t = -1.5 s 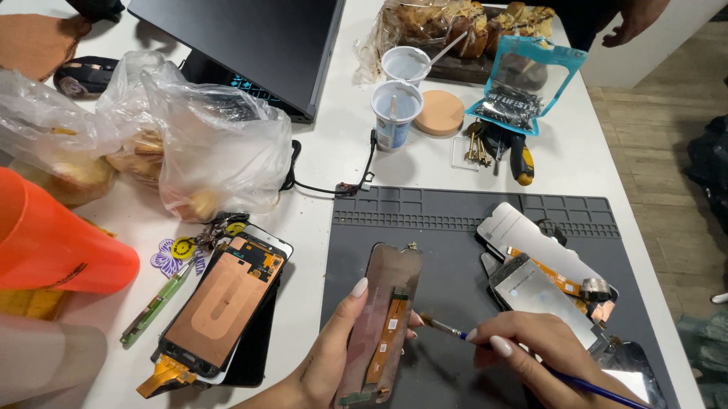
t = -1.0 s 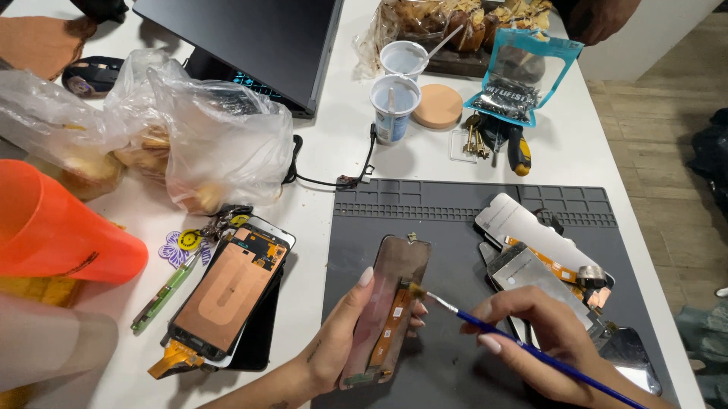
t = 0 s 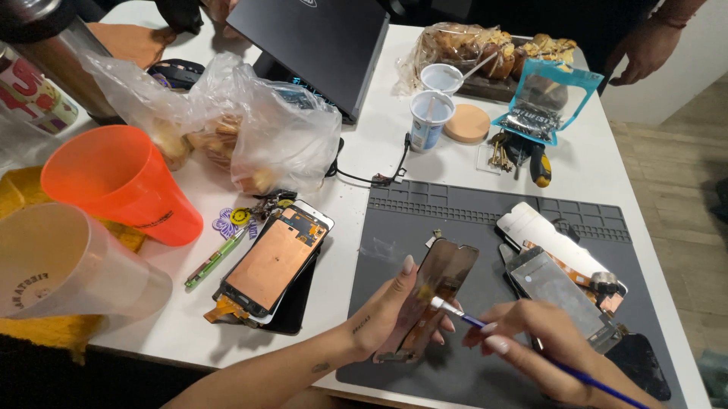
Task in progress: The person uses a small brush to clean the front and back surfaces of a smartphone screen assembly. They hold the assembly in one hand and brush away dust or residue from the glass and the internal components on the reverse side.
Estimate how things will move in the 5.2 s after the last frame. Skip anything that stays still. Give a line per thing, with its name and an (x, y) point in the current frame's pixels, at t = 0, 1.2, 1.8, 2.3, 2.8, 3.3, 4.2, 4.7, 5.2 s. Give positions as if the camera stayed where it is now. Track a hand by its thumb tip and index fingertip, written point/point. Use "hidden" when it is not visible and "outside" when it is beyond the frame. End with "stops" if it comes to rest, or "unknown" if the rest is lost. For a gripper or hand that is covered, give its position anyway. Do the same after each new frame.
small blue-handled brush: (535, 352) (552, 331) (572, 338) (542, 352) (573, 330) (557, 341) (564, 354) (545, 352) (573, 322)
left hand: (407, 262)/(458, 304) (416, 257)/(465, 299) (412, 256)/(465, 294) (420, 262)/(465, 296) (425, 263)/(468, 296) (417, 265)/(467, 311) (410, 260)/(462, 302) (409, 255)/(458, 310) (403, 251)/(459, 299)
right hand: (493, 343)/(487, 347) (547, 347)/(510, 312) (531, 313)/(521, 315) (505, 351)/(485, 340) (543, 314)/(517, 306) (518, 332)/(496, 318) (511, 335)/(508, 334) (506, 339)/(498, 337) (539, 293)/(511, 302)

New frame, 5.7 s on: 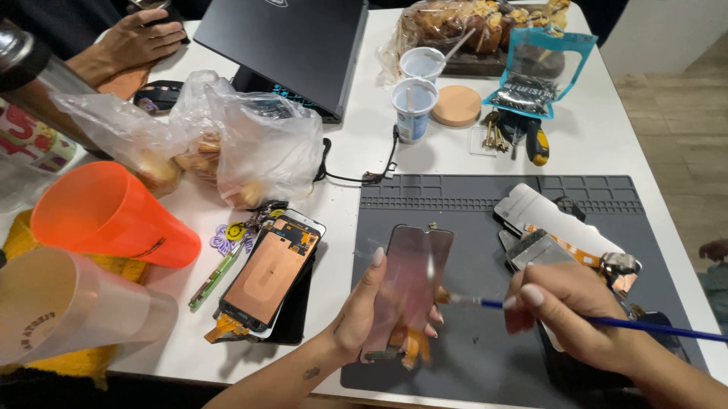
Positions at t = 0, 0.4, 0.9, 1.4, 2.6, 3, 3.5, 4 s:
notched phone screen assembly with orange flex cable: (406, 294) (409, 298) (410, 298) (410, 300) (395, 305) (395, 314) stops
small blue-handled brush: (582, 318) (592, 332) (576, 343) (557, 345) (568, 276) (551, 283) (553, 269) (549, 262)
left hand: (377, 254)/(441, 298) (376, 253)/(449, 281) (376, 254)/(443, 291) (385, 256)/(445, 287) (411, 254)/(428, 324) (412, 264)/(433, 335) (416, 266)/(437, 336) (416, 264)/(426, 342)
right hand: (529, 291)/(517, 325) (534, 305)/(529, 316) (522, 328)/(506, 335) (517, 321)/(505, 330) (512, 297)/(523, 307) (507, 291)/(517, 307) (517, 268)/(516, 285) (506, 258)/(507, 279)

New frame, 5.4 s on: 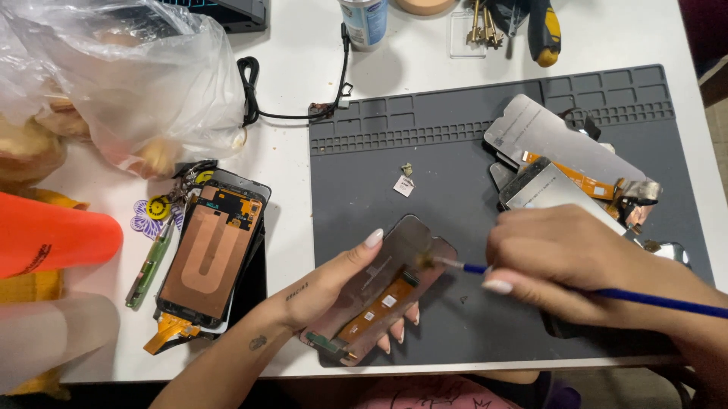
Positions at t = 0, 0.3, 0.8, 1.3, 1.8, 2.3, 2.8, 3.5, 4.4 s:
notched phone screen assembly with orange flex cable: (381, 290) (376, 283) (370, 272) (359, 266) (362, 264) (366, 263) (370, 267) (368, 273) (377, 266)
small blue-handled brush: (578, 287) (600, 276) (576, 321) (544, 344) (570, 329) (571, 326) (549, 318) (509, 336) (529, 302)
left hand: (376, 234)/(427, 293) (360, 224)/(427, 275) (333, 221)/(417, 266) (311, 217)/(410, 264) (313, 219)/(406, 244) (319, 218)/(410, 244) (320, 220)/(415, 247) (331, 234)/(410, 280) (328, 228)/(414, 245)
right hand: (494, 281)/(513, 281) (511, 259)/(547, 268) (480, 304)/(491, 304) (460, 335)/(460, 324) (482, 316)/(479, 311) (474, 312)/(477, 307) (461, 315)/(459, 307) (429, 347)/(429, 327) (470, 284)/(455, 274)

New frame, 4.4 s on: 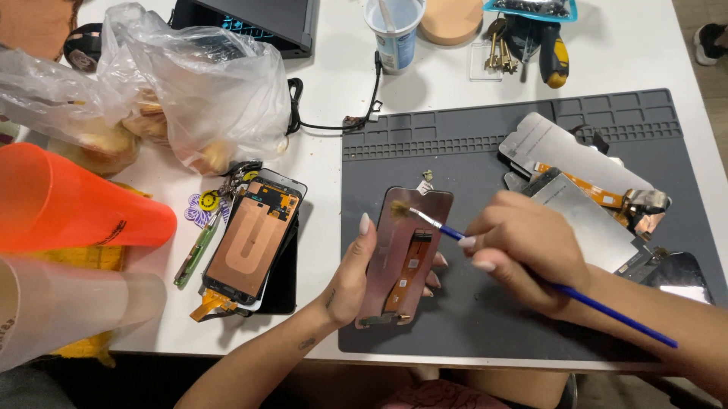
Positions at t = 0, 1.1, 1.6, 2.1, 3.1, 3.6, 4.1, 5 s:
notched phone screen assembly with orange flex cable: (403, 257) (400, 255) (397, 237) (382, 194) (331, 194) (289, 198) (281, 210) (288, 208)
small blue-handled brush: (535, 276) (501, 290) (515, 290) (521, 310) (512, 315) (504, 339) (510, 320) (508, 312)
left hand: (363, 219)/(436, 242) (360, 214)/(445, 247) (354, 200)/(440, 227) (326, 187)/(420, 173) (270, 196)/(356, 159) (225, 226)/(323, 166) (221, 264)/(315, 180) (227, 251)/(324, 178)
right hand: (484, 258)/(472, 255) (442, 292)/(444, 271) (466, 286)/(460, 279) (455, 311)/(456, 303) (451, 298)/(464, 281) (443, 332)/(435, 320) (464, 314)/(452, 309) (461, 298)/(455, 302)

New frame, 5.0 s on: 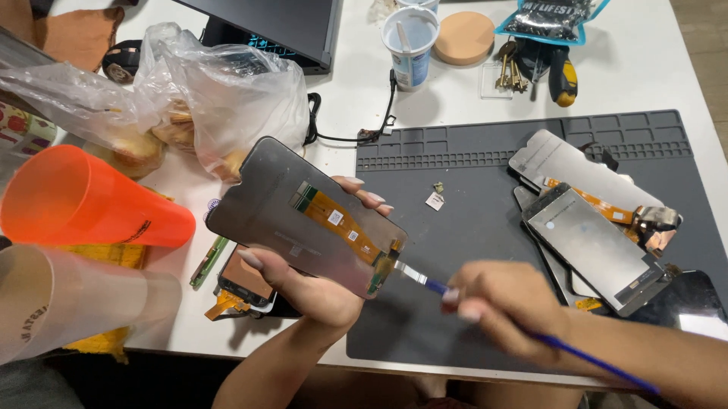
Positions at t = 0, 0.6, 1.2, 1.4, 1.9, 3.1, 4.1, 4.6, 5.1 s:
notched phone screen assembly with orange flex cable: (305, 216) (297, 221) (304, 217) (312, 217) (312, 214) (350, 212) (408, 237) (415, 244) (419, 242)
small blue-handled brush: (519, 326) (541, 303) (538, 320) (533, 320) (555, 300) (541, 322) (574, 302) (578, 329) (605, 330)
left hand: (247, 255)/(340, 188) (236, 267)/(327, 188) (244, 252)/(335, 185) (248, 241)/(343, 188) (252, 232)/(350, 184) (294, 213)/(387, 188) (371, 191)/(447, 223) (384, 196)/(458, 254) (390, 198)/(450, 221)
right hand: (471, 310)/(465, 315) (498, 271)/(477, 275) (490, 293)/(473, 296) (486, 301)/(471, 301) (513, 273)/(485, 277) (472, 302)/(466, 308) (497, 277)/(498, 270) (502, 318)/(493, 317) (534, 299)/(523, 299)

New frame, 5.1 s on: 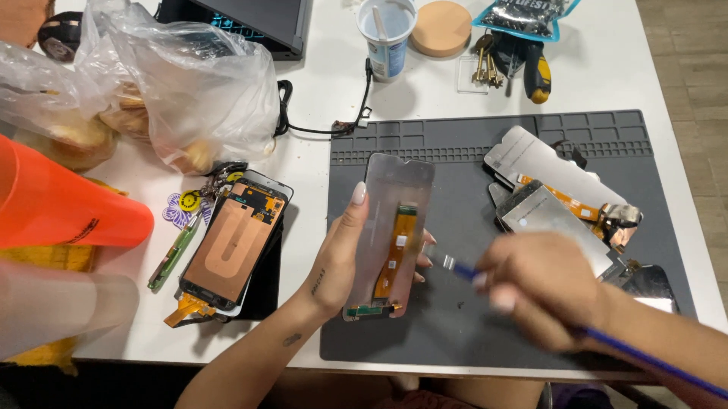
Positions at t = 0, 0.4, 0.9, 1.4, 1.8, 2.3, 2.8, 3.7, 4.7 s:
notched phone screen assembly with orange flex cable: (389, 236) (387, 235) (388, 240) (389, 243) (385, 239) (377, 232) (399, 243) (368, 234) (363, 264)
small blue-handled brush: (571, 325) (529, 331) (541, 341) (580, 321) (529, 340) (531, 327) (555, 330) (515, 305) (535, 295)
left hand: (359, 191)/(421, 214) (350, 188)/(425, 237) (351, 196)/(424, 234) (350, 200)/(425, 219) (343, 210)/(417, 233) (338, 217)/(408, 228) (400, 305)/(385, 203) (351, 302)/(363, 194) (340, 335)/(357, 220)
right hand: (503, 296)/(492, 294) (455, 319)/(456, 320) (480, 329)/(469, 328) (513, 318)/(515, 340) (455, 345)/(465, 344) (483, 320)/(481, 320) (460, 294)/(470, 300) (460, 283)/(443, 286) (457, 253)/(464, 285)

